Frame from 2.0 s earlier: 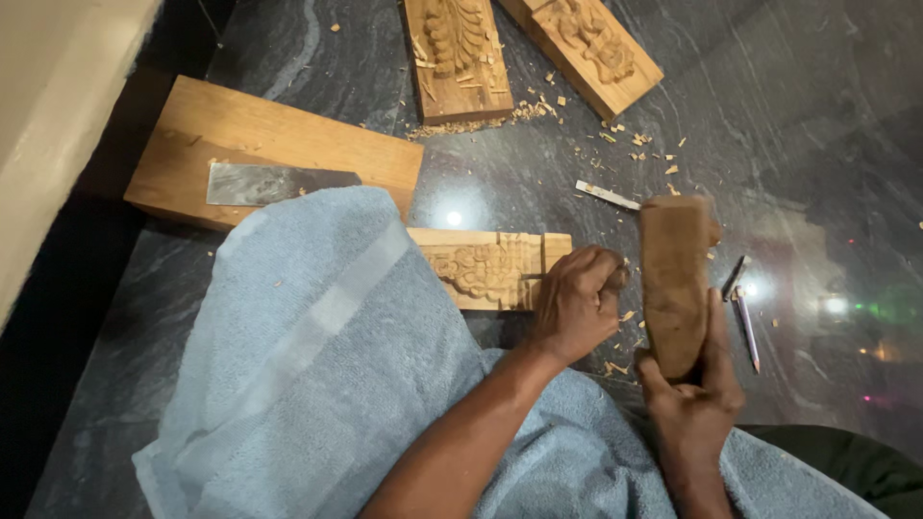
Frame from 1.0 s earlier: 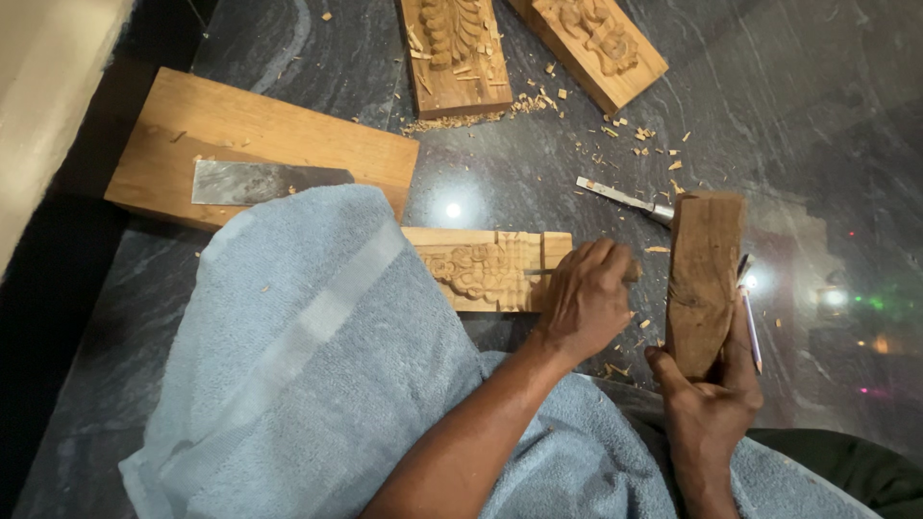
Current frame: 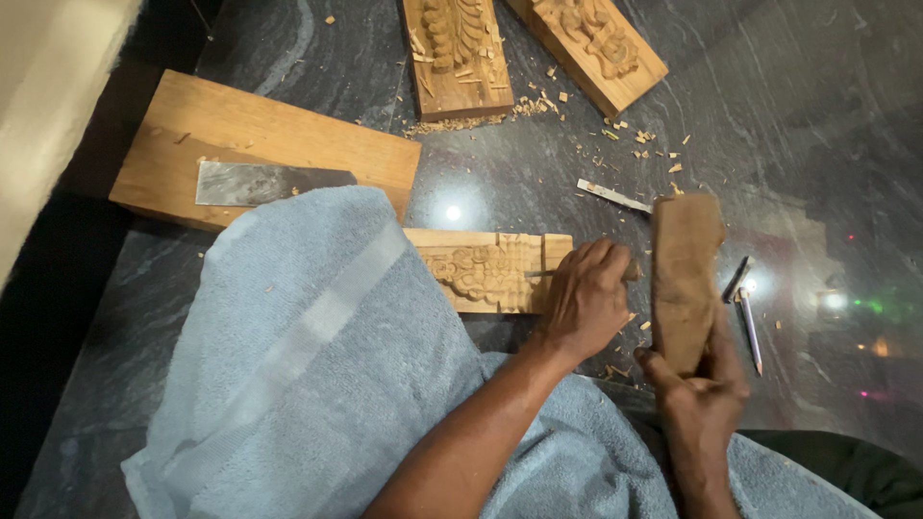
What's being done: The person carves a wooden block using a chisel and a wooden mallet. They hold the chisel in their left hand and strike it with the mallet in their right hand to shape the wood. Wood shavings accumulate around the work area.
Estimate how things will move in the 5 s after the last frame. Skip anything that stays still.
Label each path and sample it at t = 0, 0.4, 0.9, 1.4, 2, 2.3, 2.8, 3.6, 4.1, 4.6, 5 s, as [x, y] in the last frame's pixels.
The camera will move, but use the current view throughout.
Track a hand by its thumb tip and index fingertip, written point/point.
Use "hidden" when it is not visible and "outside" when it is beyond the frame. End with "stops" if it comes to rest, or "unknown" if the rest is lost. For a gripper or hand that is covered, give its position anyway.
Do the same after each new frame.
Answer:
wooden mallet: [684, 283] [677, 281] [688, 270] [671, 265] [685, 262] [732, 270] [709, 268] [709, 269] [682, 265] [686, 259] [644, 281]
small carving chisel with dull brown handle: [584, 271] [582, 270] [581, 265] [579, 265] [588, 260] [603, 285] [578, 267] [580, 264] [580, 259] [579, 258] [489, 160]
left hand: [609, 275]/[621, 270] [611, 274]/[620, 268] [610, 269]/[617, 262] [610, 267]/[616, 260] [632, 267]/[637, 266] [641, 295]/[649, 295] [609, 273]/[617, 268] [612, 264]/[620, 262] [612, 259]/[617, 251] [610, 253]/[613, 245] [519, 156]/[517, 141]
right hand: [648, 355]/[710, 305] [643, 350]/[711, 291] [655, 340]/[710, 289] [656, 333]/[711, 266] [661, 332]/[726, 269] [684, 335]/[743, 281] [668, 339]/[730, 283] [667, 336]/[729, 284] [662, 336]/[721, 267] [666, 329]/[726, 257] [624, 342]/[647, 298]

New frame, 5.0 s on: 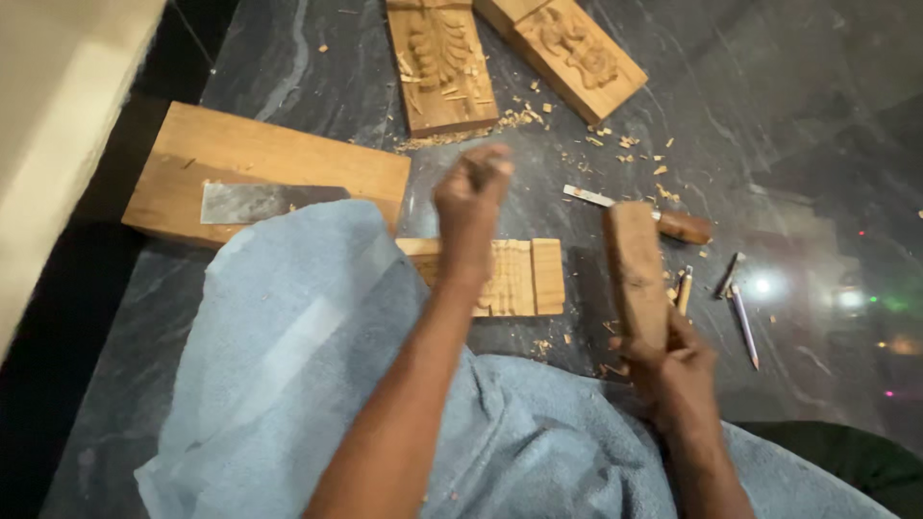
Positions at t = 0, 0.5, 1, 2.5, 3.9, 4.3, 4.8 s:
wooden mallet: [639, 283] [642, 294] [642, 297] [635, 301] [623, 299] [646, 263] [621, 204]
small carving chisel with dull brown handle: [483, 173] [500, 231] [492, 239] [486, 254] [487, 252] stops
left hand: [510, 168]/[508, 154] [519, 227]/[515, 207] [512, 256]/[511, 254] [507, 266]/[505, 264] [511, 267]/[507, 268] [512, 267]/[507, 270] [518, 264]/[514, 267]
right hand: [622, 343]/[644, 300] [619, 354]/[637, 313] [619, 360]/[644, 312] [614, 363]/[635, 315] [609, 364]/[637, 311] [625, 341]/[678, 287] [648, 311]/[737, 196]

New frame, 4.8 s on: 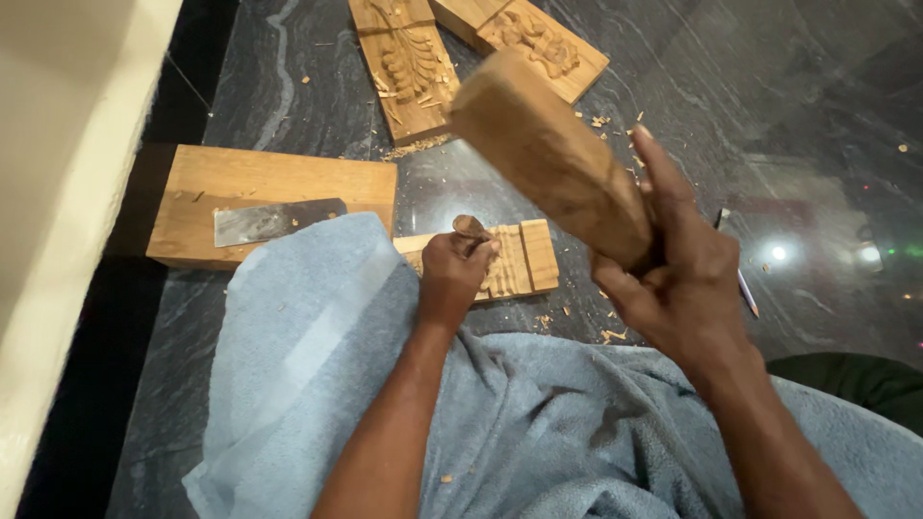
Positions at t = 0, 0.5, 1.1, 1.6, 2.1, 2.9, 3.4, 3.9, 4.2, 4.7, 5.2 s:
wooden mallet: [555, 166] [664, 202] [652, 212] [624, 223] [621, 230] [625, 232] [608, 247] [599, 246] [575, 234] stops
small carving chisel with dull brown handle: [472, 235] [485, 236] [526, 242] [498, 215] [456, 203] [478, 241] [455, 238] [467, 239] stops
left hand: [496, 243]/[494, 247] [507, 245]/[499, 243] [524, 258]/[520, 250] [504, 239]/[501, 248] [476, 211]/[483, 201] [494, 249]/[483, 228] [467, 232]/[462, 204] [472, 217]/[464, 216] [491, 218]/[497, 214] [497, 208]/[504, 237] [497, 210]/[501, 232]
right hand: [602, 259]/[649, 137] [640, 293]/[703, 208] [637, 289]/[704, 208] [621, 307]/[672, 224] [615, 308]/[662, 229] [619, 310]/[662, 232] [599, 311]/[635, 244] [595, 311]/[619, 256] [554, 280]/[566, 278] stops

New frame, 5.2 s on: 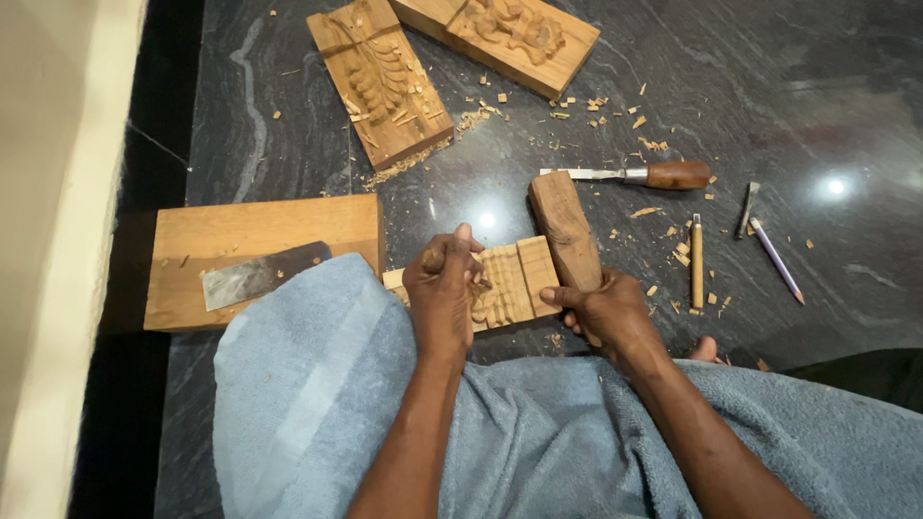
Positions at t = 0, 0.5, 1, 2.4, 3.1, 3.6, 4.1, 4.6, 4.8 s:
wooden mallet: [567, 236] [564, 235] [533, 223] [440, 236] [456, 247] [475, 246] [494, 224] [671, 238] [680, 240]
small carving chisel with dull brown handle: [441, 267] [450, 269] [447, 275] [450, 273] [453, 274] [456, 263] [459, 250] [502, 182] [537, 218]
left hand: [467, 231]/[475, 253] [477, 237]/[487, 257] [466, 247]/[479, 256] [471, 265]/[475, 274] [474, 262]/[473, 270] [481, 247]/[486, 243] [481, 240]/[487, 238] [520, 169]/[491, 129] [569, 197]/[544, 172]
right hand: [545, 292]/[561, 286] [543, 290]/[559, 283] [572, 293]/[586, 210] [522, 259]/[477, 195] [534, 250]/[482, 213] [554, 269]/[503, 210] [569, 260]/[536, 201] [630, 297]/[650, 267] [637, 291]/[654, 273]

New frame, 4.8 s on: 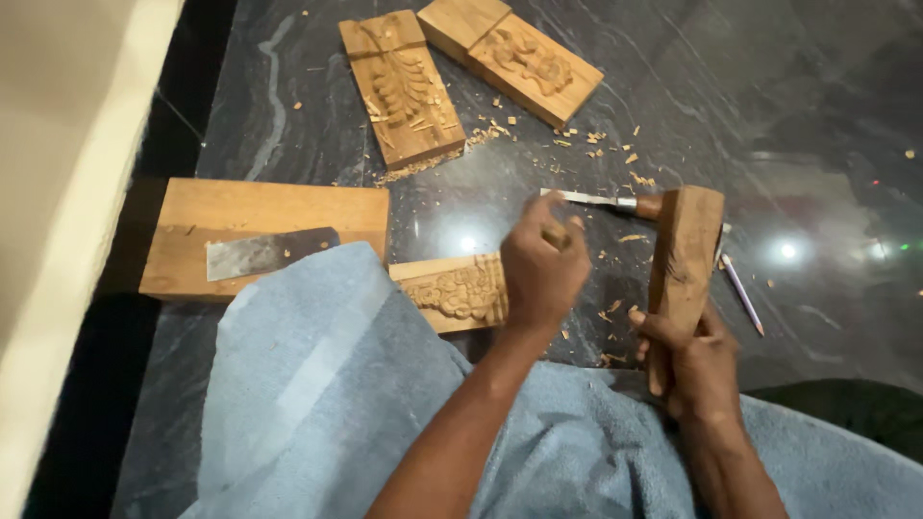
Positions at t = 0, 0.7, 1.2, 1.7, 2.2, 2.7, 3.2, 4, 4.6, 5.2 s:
wooden mallet: [684, 274] [672, 262] [664, 262] [664, 259] [674, 246] [685, 251] [679, 249] [639, 244] [652, 241] [681, 236]
small carving chisel with dull brown handle: [554, 238] [580, 273] [562, 257] [560, 263] [556, 240] [554, 251] [550, 257] [551, 254] [546, 259] [563, 259]
left hand: [588, 221]/[565, 195] [616, 257]/[613, 235] [607, 239]/[593, 247] [602, 230]/[588, 246] [587, 241]/[580, 196] [583, 251]/[578, 206] [582, 258]/[575, 218] [584, 261]/[582, 231] [579, 269]/[580, 243] [589, 269]/[599, 252]
right hand: [638, 319]/[655, 303] [633, 306]/[645, 293] [629, 309]/[643, 291] [629, 306]/[643, 289] [630, 303]/[653, 286] [639, 296]/[657, 283] [636, 296]/[651, 283] [619, 298]/[659, 246] [638, 301]/[666, 252] [642, 297]/[672, 262]

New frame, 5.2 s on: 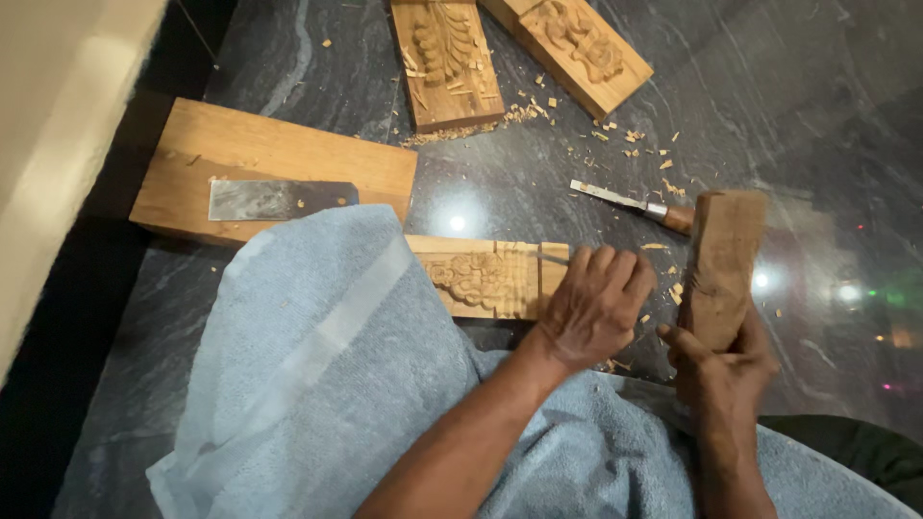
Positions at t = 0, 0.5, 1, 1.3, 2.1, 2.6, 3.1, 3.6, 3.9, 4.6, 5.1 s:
wooden mallet: [723, 272] [709, 272] [660, 280] [694, 277] [663, 280] [710, 280] [704, 281] [693, 281] [703, 275] [659, 203] [574, 239]
small carving chisel with dull brown handle: [594, 271] [573, 267] [572, 266] [582, 268] [571, 265] [513, 185] [478, 236] [491, 245] [494, 249] [495, 253] [500, 261]
left hand: [620, 287]/[636, 272] [601, 276]/[611, 266] [601, 270]/[608, 260] [614, 281]/[624, 267] [603, 272]/[610, 250] [530, 190]/[531, 171] [492, 246]/[487, 248] [513, 257]/[509, 266] [512, 261]/[505, 264] [514, 262]/[503, 271] [518, 264]/[516, 258]
right hand: [667, 327]/[705, 297] [662, 331]/[721, 279] [636, 342]/[699, 282] [647, 333]/[706, 281] [635, 341]/[700, 277] [657, 335]/[692, 304] [657, 340]/[699, 294] [647, 343]/[709, 291] [657, 345]/[735, 283] [647, 287]/[771, 202] [623, 285]/[615, 217]

